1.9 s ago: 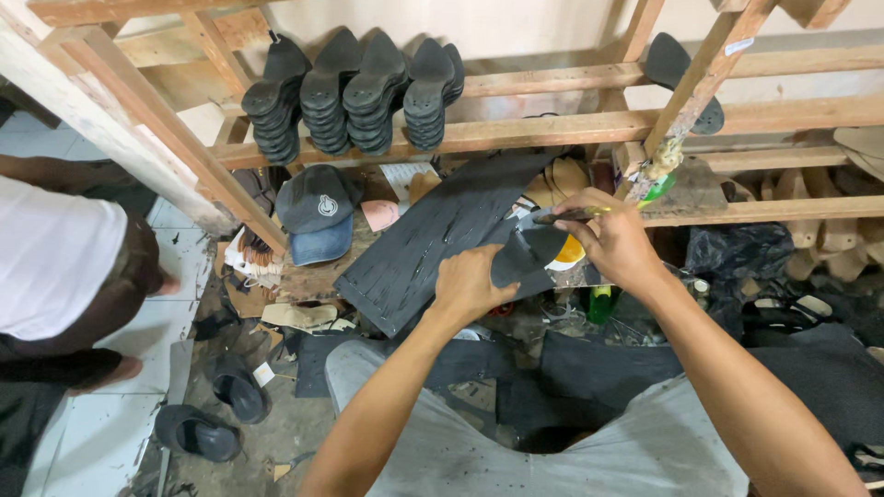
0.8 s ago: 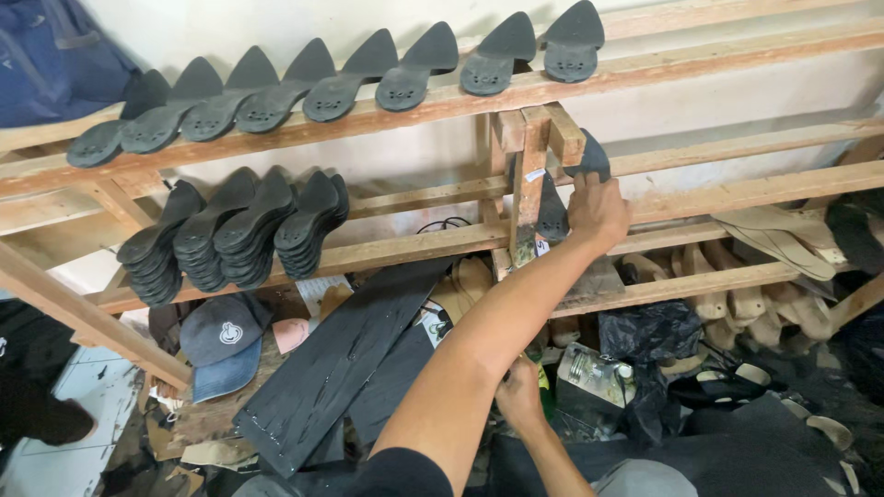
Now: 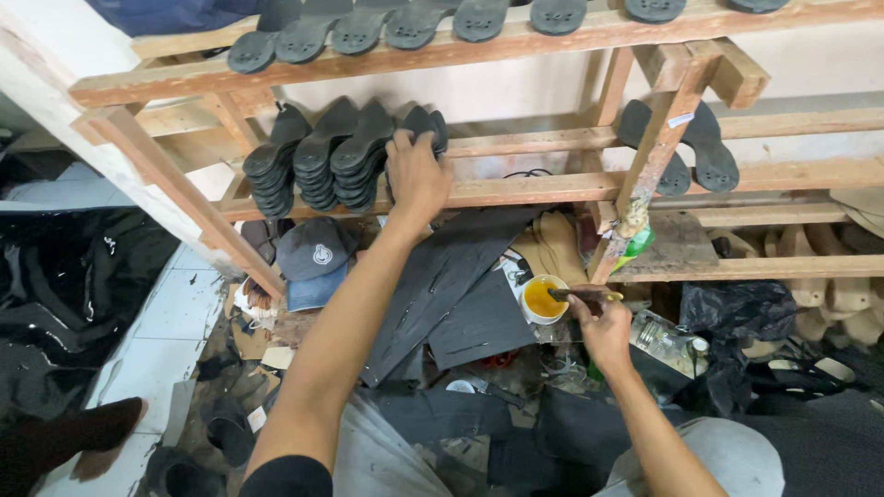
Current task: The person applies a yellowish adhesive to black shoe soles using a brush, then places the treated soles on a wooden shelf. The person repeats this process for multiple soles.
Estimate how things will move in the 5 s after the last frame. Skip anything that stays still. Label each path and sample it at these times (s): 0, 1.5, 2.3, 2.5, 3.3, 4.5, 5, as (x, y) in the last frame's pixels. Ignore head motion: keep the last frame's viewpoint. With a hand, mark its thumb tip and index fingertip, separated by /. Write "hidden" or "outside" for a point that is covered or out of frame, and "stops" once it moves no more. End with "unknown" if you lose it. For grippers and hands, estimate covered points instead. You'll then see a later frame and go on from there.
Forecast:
glue brush: (580, 294) (569, 285) (583, 262) (541, 277) (535, 265) (535, 267) (548, 235)
black shoe sole: (414, 138) (517, 146) (492, 303) (499, 301) (508, 287) (489, 270) (501, 277)
left hand: (450, 158)/(435, 139) (528, 192)/(498, 162) (479, 340)/(472, 302) (486, 336)/(479, 298) (489, 329)/(481, 285) (482, 318)/(465, 275) (490, 326)/(474, 280)
right hand: (570, 299)/(573, 290) (558, 279)/(566, 273) (566, 278)/(569, 269) (531, 289)/(529, 274) (524, 278)/(529, 271) (528, 273)/(527, 263) (541, 238)/(538, 227)

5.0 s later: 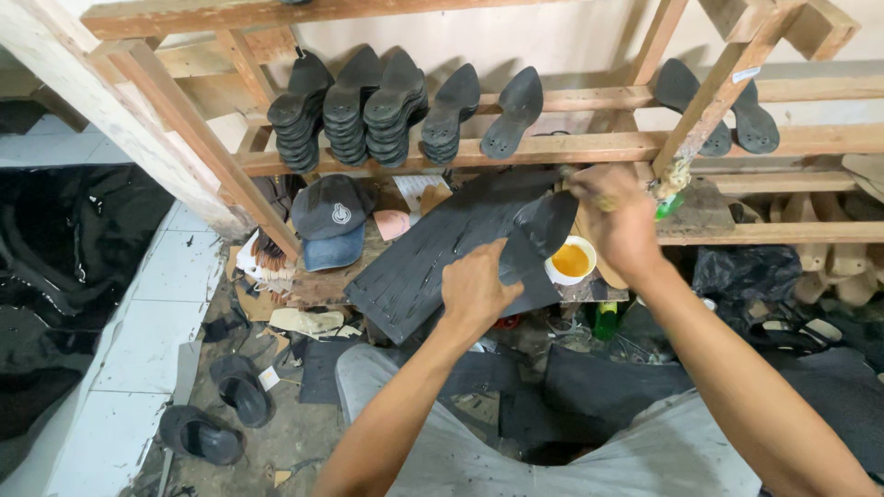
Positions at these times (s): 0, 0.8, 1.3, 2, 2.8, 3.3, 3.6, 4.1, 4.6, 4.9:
glue brush: (587, 195) (590, 204) (583, 222) (602, 301) (614, 293) (631, 300) (657, 286) (602, 230) (696, 165) (587, 231)
black shoe sole: (533, 237) (524, 233) (524, 240) (826, 141) (802, 103) stops
black shoe sole: (512, 113) (512, 113) (512, 113) (512, 113) (512, 113) (519, 94) (500, 224) (450, 316) (514, 268) (537, 258)
left hand: (520, 286)/(504, 240) (511, 281)/(494, 238) (521, 285)/(496, 246) (806, 200)/(783, 156) (694, 194)/(704, 187) (523, 127)/(508, 96) (504, 270)/(471, 225) (456, 362)/(434, 330) (506, 309)/(487, 274) (526, 298)/(511, 258)
right hand: (579, 198)/(577, 186) (582, 204)/(577, 187) (572, 235)/(574, 228) (588, 306)/(590, 285) (600, 305)/(604, 294) (621, 306)/(624, 296) (629, 280)/(634, 275) (581, 248)/(587, 242) (642, 184)/(650, 178) (567, 239)/(567, 225)

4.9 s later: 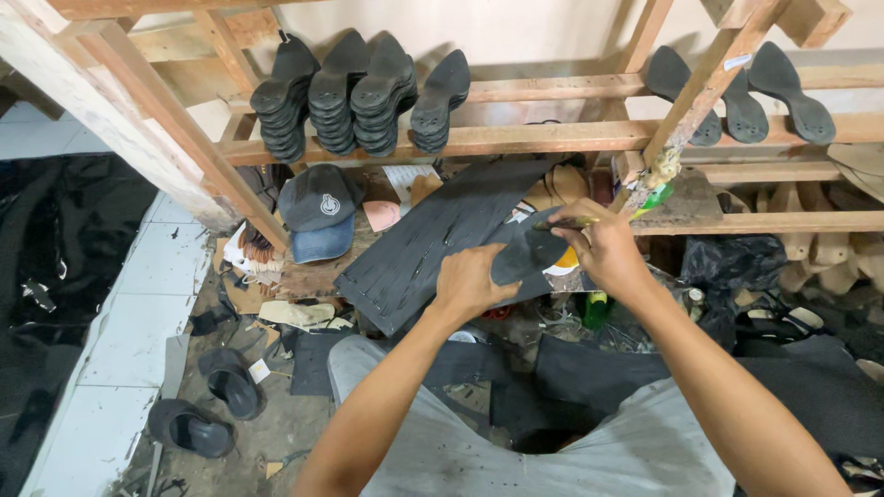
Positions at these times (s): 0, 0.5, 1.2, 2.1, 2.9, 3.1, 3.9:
glue brush: (577, 221) (552, 238) (572, 183) (552, 237) (547, 233) (550, 223) (690, 291)
black shoe sole: (528, 248) (530, 244) (524, 236) (522, 218) (527, 233) (533, 234) (770, 198)
left hand: (516, 288)/(502, 248) (516, 284)/(504, 241) (515, 275)/(498, 238) (513, 264)/(497, 234) (517, 277)/(500, 241) (519, 275)/(501, 236) (729, 262)/(718, 206)
right hand: (557, 230)/(558, 215) (548, 251)/(543, 234) (557, 192)/(562, 185) (554, 241)/(552, 229) (557, 230)/(540, 214) (551, 240)/(537, 217) (657, 272)/(658, 273)

